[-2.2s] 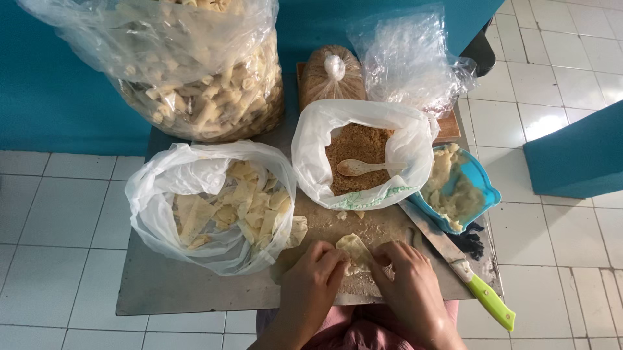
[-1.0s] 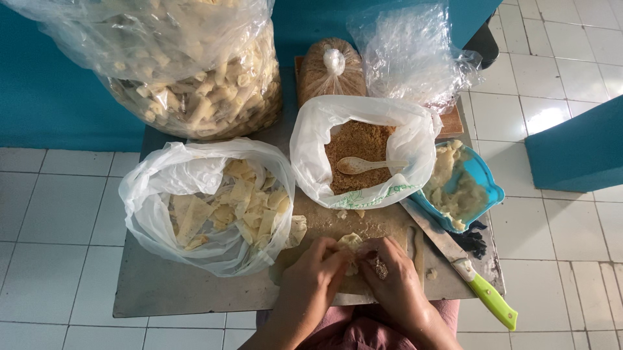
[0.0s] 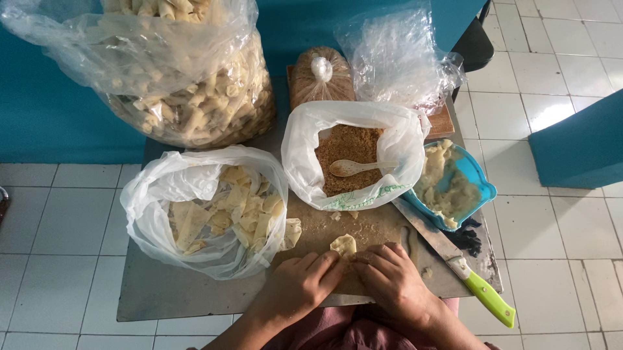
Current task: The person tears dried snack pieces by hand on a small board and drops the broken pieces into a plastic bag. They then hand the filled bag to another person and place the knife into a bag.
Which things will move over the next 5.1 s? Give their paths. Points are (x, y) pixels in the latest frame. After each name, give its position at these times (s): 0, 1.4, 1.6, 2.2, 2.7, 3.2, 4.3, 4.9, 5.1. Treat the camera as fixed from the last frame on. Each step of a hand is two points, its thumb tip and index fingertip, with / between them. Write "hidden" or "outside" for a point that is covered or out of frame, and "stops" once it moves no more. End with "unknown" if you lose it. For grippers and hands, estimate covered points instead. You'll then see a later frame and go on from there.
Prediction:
small pale pastry wrapper: (344, 248) (345, 246) (343, 248) (345, 241) (346, 237) (343, 232) hidden hidden hidden
left hand: (328, 281)/(339, 262) (335, 250)/(329, 246) (335, 249)/(333, 246) (326, 257)/(331, 240) (333, 253)/(338, 218) (309, 238)/(314, 202) (113, 93)/(77, 29) (77, 138)/(54, 121) (164, 211)/(168, 198)
right hand: (362, 286)/(355, 265) (353, 257)/(356, 251) (352, 253)/(355, 249) (358, 264)/(353, 237) (363, 260)/(357, 230) (356, 244)/(356, 229) outside (126, 11)/outside (197, 208)/(193, 203)

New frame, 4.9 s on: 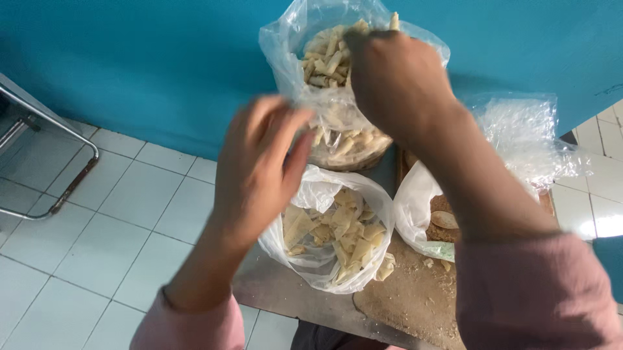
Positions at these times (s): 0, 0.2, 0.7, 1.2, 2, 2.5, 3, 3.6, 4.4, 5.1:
small pale pastry wrapper: hidden hidden (319, 230) (442, 292) (447, 343) (446, 349) (438, 336) (445, 346) (438, 347) (433, 342)
left hand: (305, 143)/(302, 128) (288, 213)/(292, 202) (316, 241)/(313, 222) (417, 287)/(417, 290) (425, 339)/(425, 335) (417, 346)/(417, 344) outside/(415, 327) (404, 349)/(400, 330) outside outside/(407, 322)
right hand: (363, 63)/(357, 40) (331, 219)/(329, 214) (330, 223)/(329, 221) (449, 276)/(439, 261) outside/(444, 297) (445, 340)/(451, 300) (452, 340)/(466, 295) (455, 349)/(455, 300) outside/(442, 291) (432, 347)/(458, 295)

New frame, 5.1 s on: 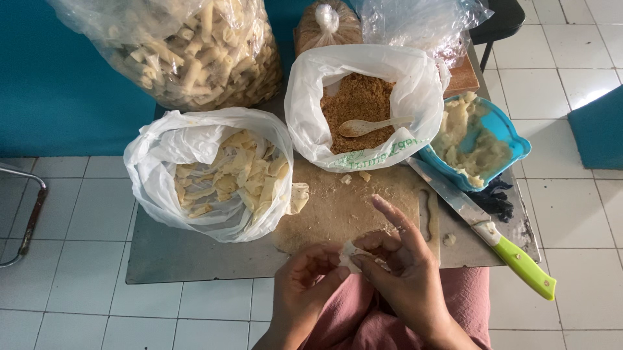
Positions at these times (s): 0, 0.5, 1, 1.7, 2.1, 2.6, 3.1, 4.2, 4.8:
small pale pastry wrapper: (354, 258) (356, 245) (333, 230) (360, 223) (358, 224) (358, 224) (353, 221) (361, 223) (354, 224)
left hand: (346, 273)/(339, 247) (335, 239)/(337, 231) (315, 208)/(308, 206) (334, 223)/(328, 218) (321, 218)/(317, 203) (330, 239)/(328, 222) (358, 271)/(353, 237) (340, 229)/(332, 225) (337, 232)/(326, 216)
right hand: (359, 263)/(378, 202) (357, 233)/(356, 187) (353, 261)/(349, 249) (421, 235)/(409, 216) (479, 158)/(460, 139) (490, 154)/(467, 148) (396, 224)/(359, 183) (454, 226)/(453, 195) (387, 121)/(386, 118)

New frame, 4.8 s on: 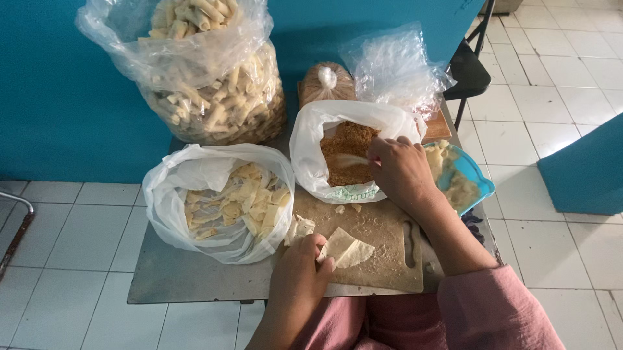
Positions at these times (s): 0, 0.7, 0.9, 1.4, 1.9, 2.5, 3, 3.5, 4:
small plastic spoon: (350, 159) (362, 163) (364, 199) (359, 250) (358, 208) (356, 161) stops
left hand: (330, 258)/(321, 243) (324, 256)/(323, 244) (323, 259)/(321, 242) (326, 257)/(323, 239) (336, 252)/(333, 239) (335, 260)/(335, 252) (337, 259)/(331, 253) (340, 260)/(330, 249) (337, 260)/(331, 242)
right hand: (375, 160)/(374, 158) (389, 153)/(384, 150) (397, 188)/(390, 187) (384, 258)/(378, 247) (387, 269)/(379, 254) (366, 245)/(370, 230) (368, 244)/(367, 233) (355, 262)/(358, 251) (351, 269)/(347, 254)

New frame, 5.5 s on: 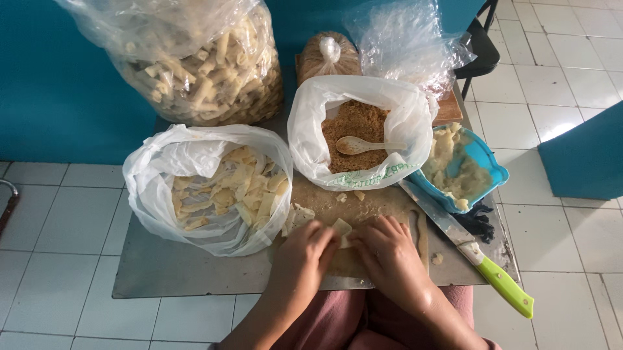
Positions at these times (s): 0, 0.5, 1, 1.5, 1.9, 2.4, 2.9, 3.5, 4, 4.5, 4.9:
small pale pastry wrapper: (343, 233) (343, 234) (342, 230) (334, 230) (339, 229) (336, 220) (335, 211) outside hidden hidden hidden
white plastic bag of pastry wrappers: (208, 189) (208, 189) (208, 189) (208, 189) (208, 189) (208, 189) (208, 189) (208, 189) (218, 185) (226, 187) (225, 188)
left hand: (334, 243)/(332, 235) (333, 243)/(326, 239) (327, 243)/(331, 234) (330, 244)/(330, 222) (324, 237)/(332, 219) (313, 234)/(324, 200) (212, 214)/(193, 187) (181, 200)/(106, 182) (182, 213)/(154, 183) (216, 168)/(204, 135) (201, 172)/(189, 136)
right hand: (357, 246)/(353, 237) (353, 240)/(356, 234) (349, 244)/(349, 230) (350, 242)/(343, 225) (350, 239)/(348, 224) (350, 234)/(345, 215) (340, 218)/(343, 211) outside (233, 146)/(207, 136) (288, 187)/(267, 187) (233, 158)/(225, 144)

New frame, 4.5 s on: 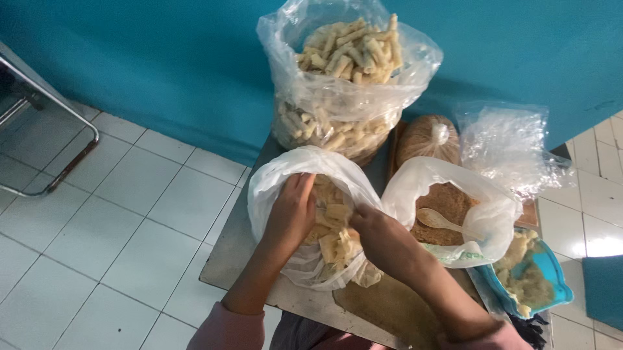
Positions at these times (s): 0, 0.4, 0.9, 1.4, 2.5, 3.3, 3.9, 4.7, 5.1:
large pale pastry wrapper: hidden hidden hidden hidden hidden (322, 241) (339, 250) (412, 320) (405, 309)
white plastic bag of pastry wrappers: (316, 218) (312, 217) (315, 224) (305, 228) stops
left hand: (311, 198)/(314, 169) (302, 199)/(308, 170) (310, 219)/(312, 206) (296, 221)/(297, 203) (315, 242)/(312, 228) (309, 234)/(313, 235) (309, 242)/(311, 230) (403, 316)/(406, 291) (393, 292)/(390, 292)
right hand: (366, 234)/(346, 227) (319, 190)/(316, 175) (341, 218)/(332, 208) (323, 210)/(319, 204) (353, 272)/(347, 249) (343, 250)/(346, 233) (359, 261)/(353, 242) (427, 301)/(421, 295) (439, 293)/(435, 288)

